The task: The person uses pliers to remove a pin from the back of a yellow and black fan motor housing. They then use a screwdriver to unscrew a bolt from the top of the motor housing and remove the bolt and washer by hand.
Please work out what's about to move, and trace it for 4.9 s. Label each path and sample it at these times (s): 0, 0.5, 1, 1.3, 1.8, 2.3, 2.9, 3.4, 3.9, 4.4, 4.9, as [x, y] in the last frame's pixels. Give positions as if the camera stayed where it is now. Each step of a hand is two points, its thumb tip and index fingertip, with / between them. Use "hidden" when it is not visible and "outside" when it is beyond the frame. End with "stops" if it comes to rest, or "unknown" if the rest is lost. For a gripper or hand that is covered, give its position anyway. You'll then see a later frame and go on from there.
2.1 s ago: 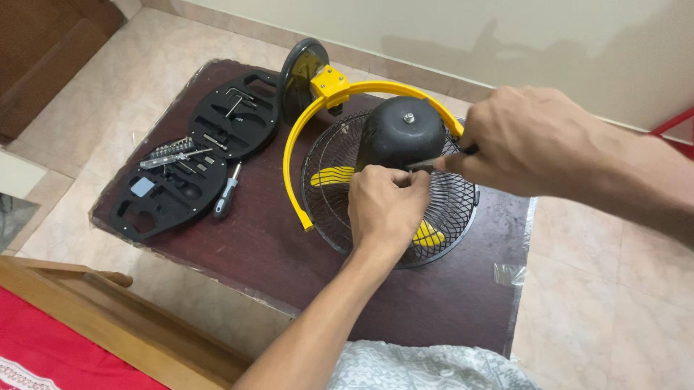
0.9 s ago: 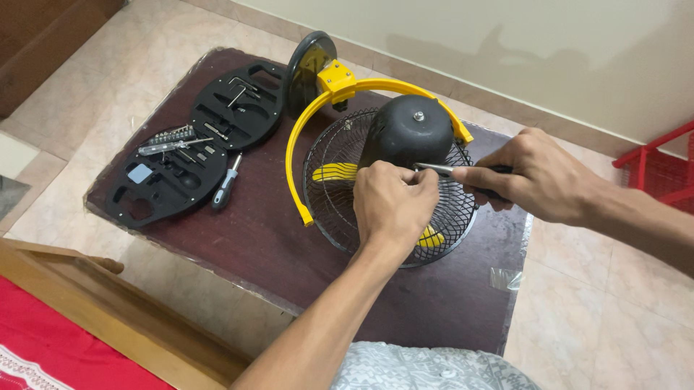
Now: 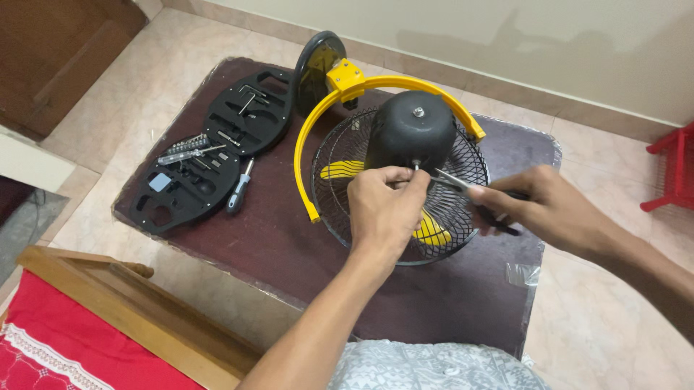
black-handled needle-nose pliers: [479, 199] [506, 228] [516, 227] [515, 238] [494, 219] [458, 164] [455, 158] [461, 170] [451, 205] [461, 173] [459, 179]
right hand: [472, 193]/[486, 226] [504, 212]/[497, 241] [525, 209]/[502, 235] [521, 220]/[501, 247] [486, 203]/[480, 233] [455, 166]/[492, 187] [450, 161]/[487, 168] [440, 172]/[469, 185] [451, 191]/[442, 215] [442, 170]/[468, 189] [446, 173]/[482, 211]

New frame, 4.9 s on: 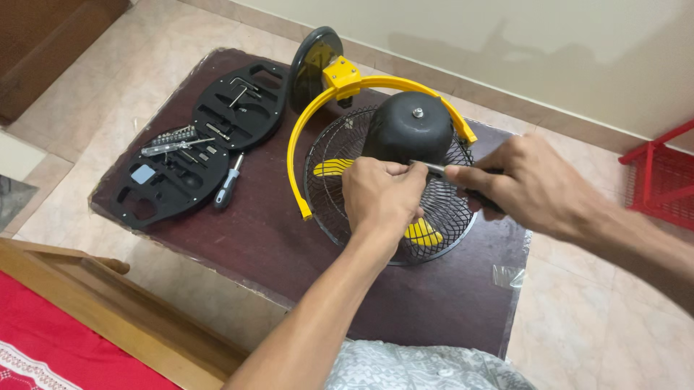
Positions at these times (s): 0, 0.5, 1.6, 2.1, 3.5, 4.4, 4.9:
black-handled needle-nose pliers: [455, 178] [454, 190] [436, 213] [464, 193] [449, 168] [451, 194] [445, 165]
left hand: [422, 161]/[424, 183] [419, 161]/[421, 181] [418, 166]/[419, 190] [411, 170]/[418, 185] [412, 169]/[420, 180] [417, 163]/[418, 180] [417, 164]/[419, 181]
right hand: [443, 171]/[477, 210] [449, 181]/[457, 209] [445, 191]/[428, 213] [458, 188]/[484, 227] [438, 170]/[473, 186] [450, 190]/[453, 208] [449, 168]/[483, 189]

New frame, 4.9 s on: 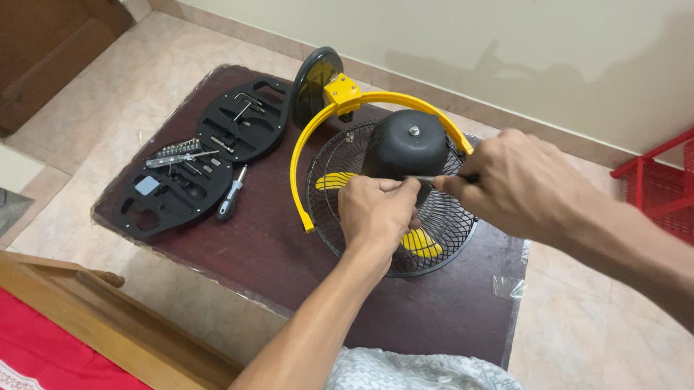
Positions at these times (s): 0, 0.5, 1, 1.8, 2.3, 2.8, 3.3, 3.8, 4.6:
black-handled needle-nose pliers: [442, 181] [432, 228] [498, 259] [501, 261] [497, 253] [495, 251] [494, 249] [493, 248] [488, 253]
left hand: [415, 180]/[418, 197] [413, 185]/[419, 207] [403, 180]/[408, 184] [408, 184]/[413, 195] stops
right hand: [446, 184]/[480, 204] [442, 214]/[426, 233] [505, 242]/[489, 270] [504, 245]/[489, 270] [498, 238]/[484, 268] [494, 238]/[481, 266] [495, 234]/[480, 261] stops

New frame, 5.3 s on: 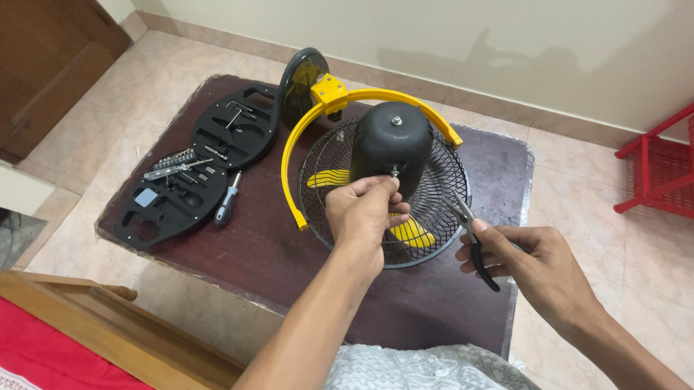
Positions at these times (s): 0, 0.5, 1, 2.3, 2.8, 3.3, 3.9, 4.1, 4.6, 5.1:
black-handled needle-nose pliers: [476, 236] [473, 235] [472, 236] [469, 263] stops
right hand: [477, 220]/[466, 244] [476, 219]/[462, 241] [476, 220]/[462, 243] [439, 274]/[484, 250] [406, 181]/[437, 128] [402, 177]/[425, 114] stops

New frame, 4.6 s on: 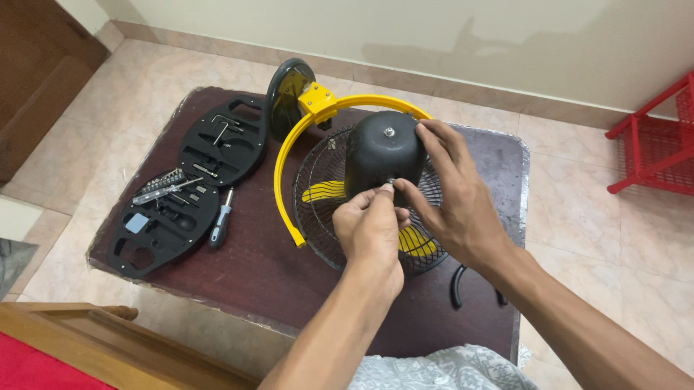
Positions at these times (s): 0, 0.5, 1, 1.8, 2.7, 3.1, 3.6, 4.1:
right hand: [400, 187]/[419, 127] [398, 189]/[418, 125] [398, 189]/[416, 124] [396, 187]/[408, 112] [400, 187]/[398, 102] [405, 187]/[389, 102] [402, 186]/[389, 103] [409, 191]/[394, 108]

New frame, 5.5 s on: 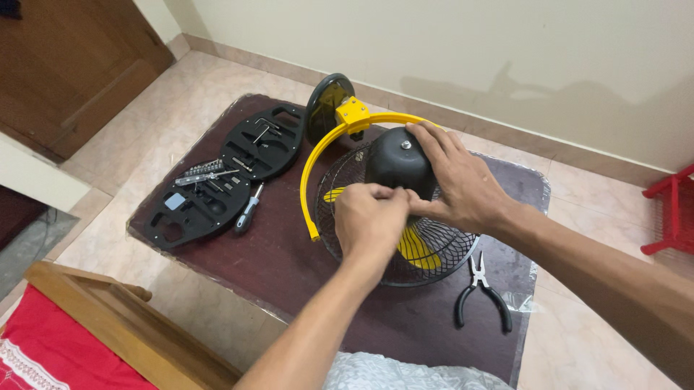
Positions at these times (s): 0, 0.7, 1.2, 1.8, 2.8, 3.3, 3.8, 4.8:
left hand: [404, 191]/[397, 200] [397, 189]/[396, 198] [394, 196]/[390, 206] [412, 141]/[401, 140] [411, 139]/[403, 136] [391, 142]/[375, 122] [394, 142]/[392, 130] [207, 175]/[214, 164]
right hand: [404, 200]/[412, 125] [412, 196]/[416, 124] [471, 295]/[504, 268] [468, 288]/[498, 265] [461, 161]/[453, 152] [414, 147]/[406, 137] [410, 145]/[405, 150] [438, 132]/[432, 126]

